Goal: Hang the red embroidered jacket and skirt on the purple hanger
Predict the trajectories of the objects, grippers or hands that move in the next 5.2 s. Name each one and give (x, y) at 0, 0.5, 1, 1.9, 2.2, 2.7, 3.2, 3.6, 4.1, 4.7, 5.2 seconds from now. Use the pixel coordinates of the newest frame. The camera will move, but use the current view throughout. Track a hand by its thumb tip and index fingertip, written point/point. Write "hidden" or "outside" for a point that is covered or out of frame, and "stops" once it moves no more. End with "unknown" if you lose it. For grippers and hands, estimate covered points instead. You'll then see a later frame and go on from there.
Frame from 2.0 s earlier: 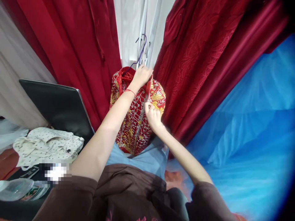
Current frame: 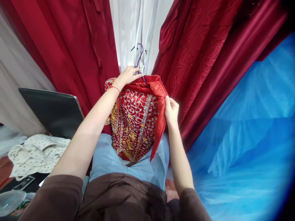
red and gold embroidered jacket: (150, 100) (137, 104) (135, 106) (132, 105) (130, 104) (129, 106) (129, 105) (130, 106) (132, 106) (131, 105) (135, 102)
left hand: (142, 74)/(140, 73) (144, 74)/(138, 73) (140, 78)/(140, 70) (126, 113)/(125, 116) (127, 115)/(126, 117) (106, 83)/(108, 82) (109, 77)/(109, 79) (112, 77)/(107, 85) (119, 83)/(112, 82) (118, 91)/(113, 88) (120, 134)/(121, 134)
right hand: (168, 94)/(167, 105) (132, 104)/(131, 105) (139, 113)/(142, 112) (123, 125)/(123, 124) (120, 126)/(122, 126) (155, 95)/(154, 96) (159, 85)/(157, 85) (160, 86)/(160, 87) (153, 82)/(159, 87) (149, 99)/(157, 97) (132, 138)/(132, 142)

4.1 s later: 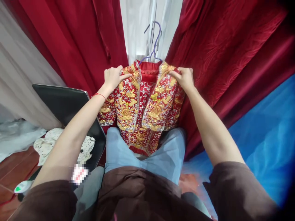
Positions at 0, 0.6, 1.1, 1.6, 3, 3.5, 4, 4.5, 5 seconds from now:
left hand: (130, 73)/(121, 72) (128, 82)/(122, 79) (131, 128)/(131, 128) (133, 131)/(132, 131) (137, 132)/(137, 132) (139, 133)/(139, 133) (140, 136)/(139, 134) stops
right hand: (169, 70)/(175, 76) (163, 91)/(173, 87) (143, 132)/(143, 135) (147, 129)/(146, 130) (140, 134)/(142, 136) (140, 135)/(142, 137) (141, 135)/(143, 135) (142, 132)/(140, 133) (140, 134)/(141, 139)

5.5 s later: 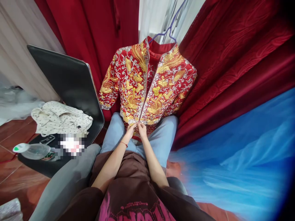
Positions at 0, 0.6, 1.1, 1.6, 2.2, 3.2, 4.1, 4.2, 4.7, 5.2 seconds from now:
left hand: (138, 122)/(137, 123) (136, 122)/(135, 123) (136, 120)/(135, 121) (137, 118)/(131, 118) (143, 110)/(144, 109) (141, 109)/(141, 113) (138, 50)/(133, 51) (137, 40)/(134, 48) (125, 54)/(120, 54) (123, 74)/(119, 70)
right hand: (137, 122)/(137, 126) (136, 122)/(136, 124) (135, 116)/(135, 117) (143, 103)/(139, 104) (144, 99)/(141, 102) (149, 68)/(149, 69) (185, 63)/(185, 73) (189, 58)/(187, 70) (181, 84)/(191, 76) (181, 91)/(189, 88)

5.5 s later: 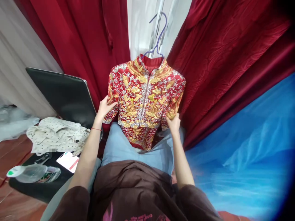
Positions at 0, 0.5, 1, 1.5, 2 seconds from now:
left hand: (118, 102)/(114, 97) (109, 129)/(109, 129) (104, 128)/(104, 129) (111, 133)/(111, 128) (112, 135)/(112, 129)
right hand: (166, 116)/(171, 114) (175, 133)/(177, 134) (189, 135)/(188, 135) (179, 133)/(181, 133) (177, 134)/(181, 131)

